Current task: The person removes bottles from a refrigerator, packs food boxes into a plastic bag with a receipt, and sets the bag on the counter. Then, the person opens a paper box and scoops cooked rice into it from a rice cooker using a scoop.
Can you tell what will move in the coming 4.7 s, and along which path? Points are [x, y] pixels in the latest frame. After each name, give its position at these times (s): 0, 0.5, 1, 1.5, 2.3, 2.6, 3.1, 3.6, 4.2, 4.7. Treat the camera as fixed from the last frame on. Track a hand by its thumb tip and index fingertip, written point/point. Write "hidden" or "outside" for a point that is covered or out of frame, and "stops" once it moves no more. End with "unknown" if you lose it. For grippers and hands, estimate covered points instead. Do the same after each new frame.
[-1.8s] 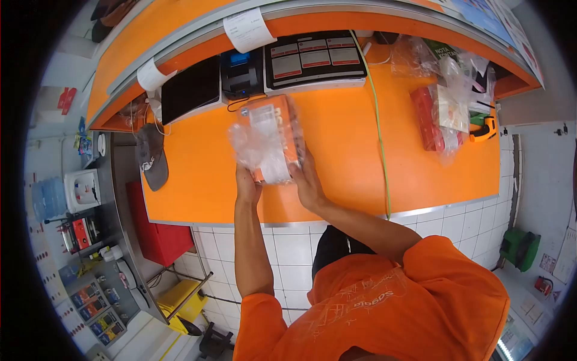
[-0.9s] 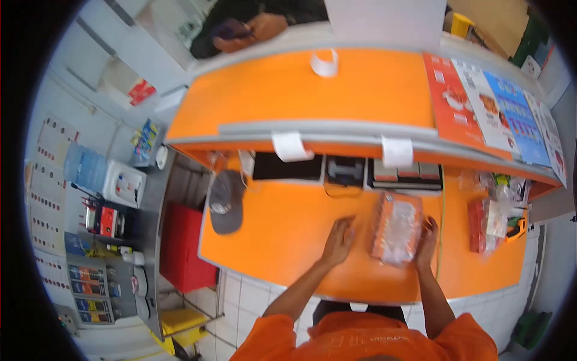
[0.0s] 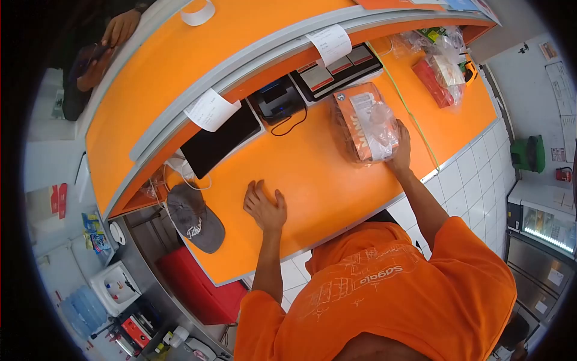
orange food boxes in clear plastic bag: [364, 125] [364, 125] [364, 125] [364, 125] [364, 125] [364, 125] [364, 125] [366, 119] [351, 157] [120, 163]
left hand: [276, 191]/[261, 181] [278, 189]/[262, 180] [280, 187]/[264, 179] [280, 187]/[265, 179] [280, 184]/[264, 179] [279, 185]/[263, 179] [275, 188]/[261, 182] [350, 140]/[354, 132] [351, 208]/[342, 189] [116, 259]/[96, 226]
right hand: [382, 143]/[394, 121] [383, 139]/[392, 122] [392, 136]/[392, 123] [391, 118]/[391, 113] [390, 115]/[389, 110] [379, 84]/[371, 73] [382, 80]/[376, 66] [398, 107]/[376, 103] [388, 193]/[376, 141] [105, 223]/[84, 158]

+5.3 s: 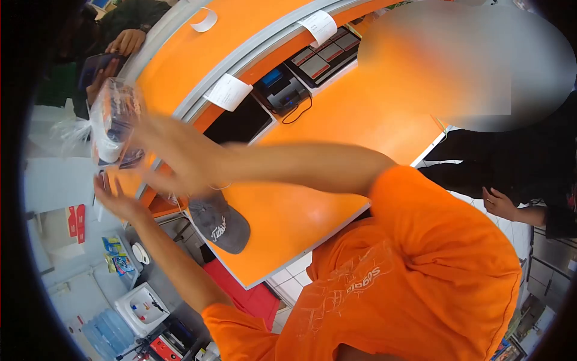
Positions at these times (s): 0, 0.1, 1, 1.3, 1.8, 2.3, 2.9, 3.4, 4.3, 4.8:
white paper receipt: [318, 27] [318, 27] [318, 27] [318, 27] [318, 27] [318, 27] [318, 27] [318, 27] [318, 27] [392, 28]
left hand: [103, 184]/[103, 174] [142, 204]/[141, 201] [301, 174]/[283, 159] [301, 174]/[283, 158] [299, 175]/[282, 159] [299, 176]/[281, 159] [298, 176]/[281, 159] [298, 180]/[280, 162] [229, 100]/[227, 104] [413, 59]/[406, 54]
right hand: [151, 168]/[144, 141] [256, 194]/[247, 185] [344, 80]/[347, 60] [342, 82]/[343, 63] [327, 85]/[323, 68] [323, 84]/[318, 67] [343, 119]/[341, 105] [345, 119]/[341, 110] [438, 168]/[438, 166] [458, 173]/[458, 169]

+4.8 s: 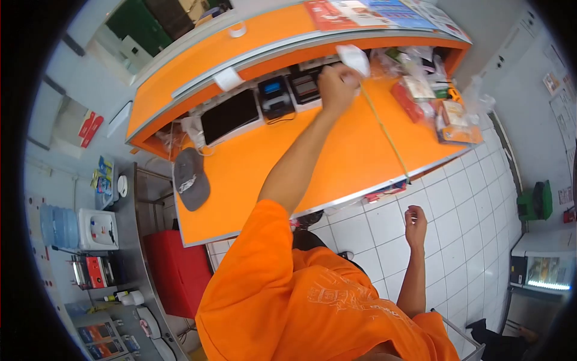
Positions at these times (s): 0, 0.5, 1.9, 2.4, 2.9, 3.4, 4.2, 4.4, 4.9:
white paper receipt: [353, 60] [433, 223] hidden hidden hidden hidden hidden hidden hidden
green trash bin lid: [544, 199] [544, 199] [544, 199] [544, 199] [544, 199] [544, 199] [562, 199] [563, 199] [560, 204]
left hand: [357, 82]/[354, 79] [441, 221]/[442, 219] [563, 210]/[559, 204] [566, 208]/[566, 202] [539, 187]/[537, 184] [540, 192]/[539, 191] [560, 184]/[560, 186] stops
right hand: [407, 213]/[409, 209] [443, 237]/[444, 234] [561, 214]/[557, 207] [563, 208]/[562, 204] [540, 231]/[539, 233] [547, 219]/[545, 221] [552, 199]/[551, 201] [553, 189]/[552, 190] [535, 226]/[532, 227]

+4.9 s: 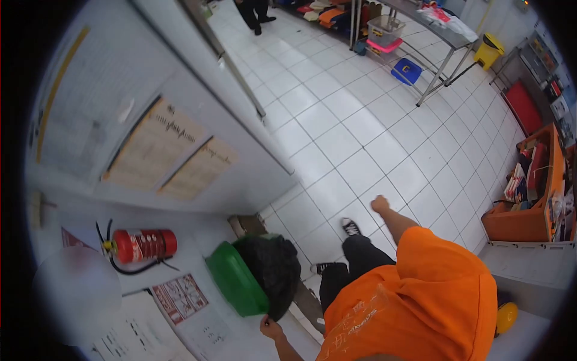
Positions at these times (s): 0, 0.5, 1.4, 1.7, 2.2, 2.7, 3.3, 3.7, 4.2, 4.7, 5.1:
green trash bin lid: [236, 279] [265, 259] hidden hidden hidden hidden hidden hidden hidden hidden hidden
left hand: [269, 319]/[267, 315] [336, 221]/[332, 218] [295, 89]/[295, 92] [289, 51]/[291, 52] [257, 68]/[257, 71] [251, 23]/[250, 25] [290, 4]/[291, 4] [348, 2]/[351, 0] [366, 6]/[368, 6] [366, 5]/[368, 6] outside
right hand: [373, 202]/[376, 201] [400, 86]/[397, 80] [380, 123]/[381, 124] [345, 48]/[345, 51] [294, 30]/[298, 32] [273, 12]/[275, 13] [312, 5]/[314, 6] [352, 9]/[355, 10] [358, 10]/[362, 7] stops

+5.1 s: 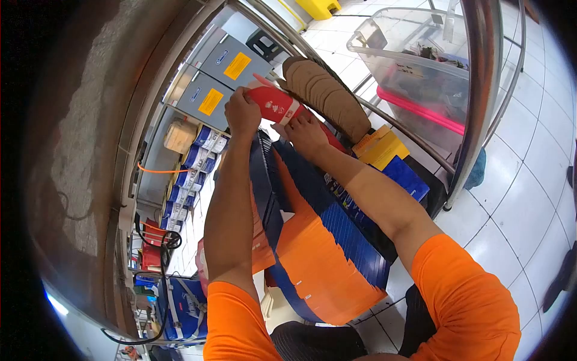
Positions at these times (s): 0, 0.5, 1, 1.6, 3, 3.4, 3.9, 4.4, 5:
red paper takeout box: [275, 105] [221, 111] [300, 259] hidden hidden hidden outside outside [130, 359]
left hand: [247, 95]/[248, 91] [183, 116]/[185, 107] [254, 201]/[273, 205] unknown
right hand: [292, 136]/[288, 125] [290, 141]/[286, 133] [333, 291]/[365, 211] unknown

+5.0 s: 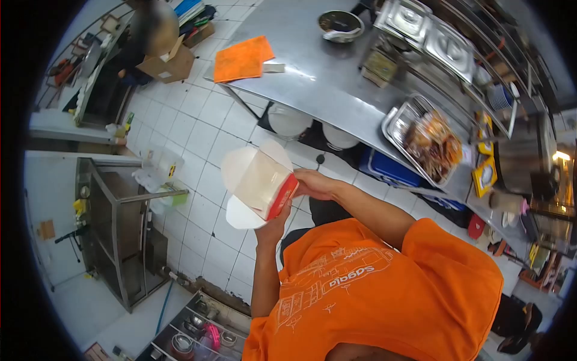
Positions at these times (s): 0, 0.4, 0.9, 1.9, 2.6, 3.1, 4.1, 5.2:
red paper takeout box: [261, 186] [230, 165] [130, 178] [120, 69] outside [180, 10] outside [223, 1]
teal plastic rice scoop: hidden hidden hidden outside outside outside outside [193, 8]
left hand: [294, 206]/[280, 191] [250, 182]/[236, 168] [141, 177]/[127, 183] [124, 70]/[125, 69] outside [185, 9]/[183, 11] outside outside/[228, 2]
right hand: [289, 167]/[275, 172] [234, 133]/[230, 135] [130, 169]/[131, 165] [125, 68]/[127, 59] outside outside outside outside/[188, 2]

